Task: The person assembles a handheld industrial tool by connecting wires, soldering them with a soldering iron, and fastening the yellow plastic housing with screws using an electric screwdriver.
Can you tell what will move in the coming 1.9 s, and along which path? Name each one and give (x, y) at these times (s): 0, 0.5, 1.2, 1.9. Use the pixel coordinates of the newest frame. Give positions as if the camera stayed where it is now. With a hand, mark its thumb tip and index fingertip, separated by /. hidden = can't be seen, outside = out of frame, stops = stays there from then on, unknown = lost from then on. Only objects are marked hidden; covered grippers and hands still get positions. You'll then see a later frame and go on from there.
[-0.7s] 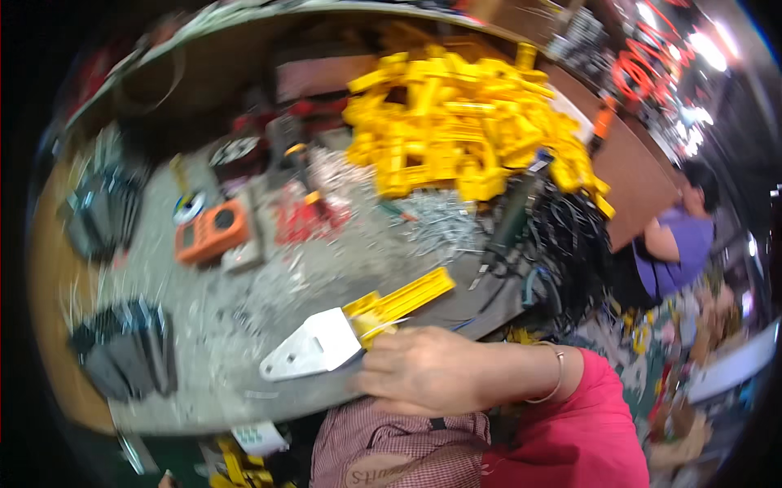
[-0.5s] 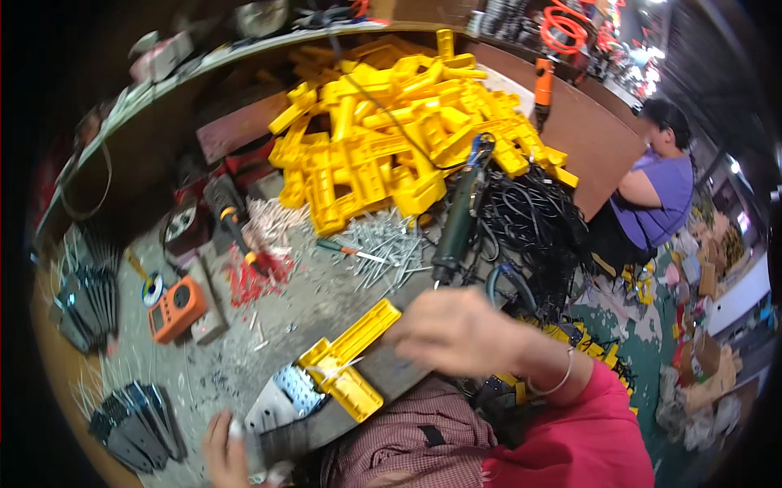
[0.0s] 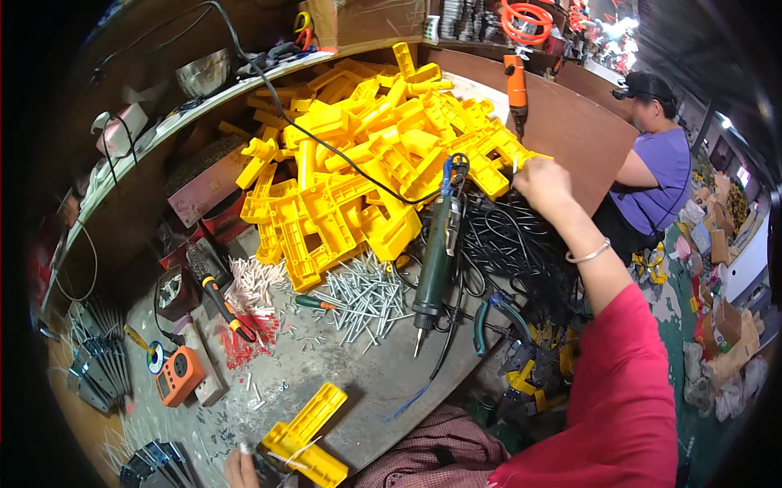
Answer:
black power cord with blue wire end: (447, 342) (373, 303) (350, 446) (293, 423)
left hand: (290, 479)/(246, 446) outside/(331, 426) (336, 486)/(326, 467) (259, 404)/(258, 377)
right hand: (518, 178)/(531, 176) (372, 308)/(356, 253) (385, 435)/(359, 428) (305, 425)/(307, 421)

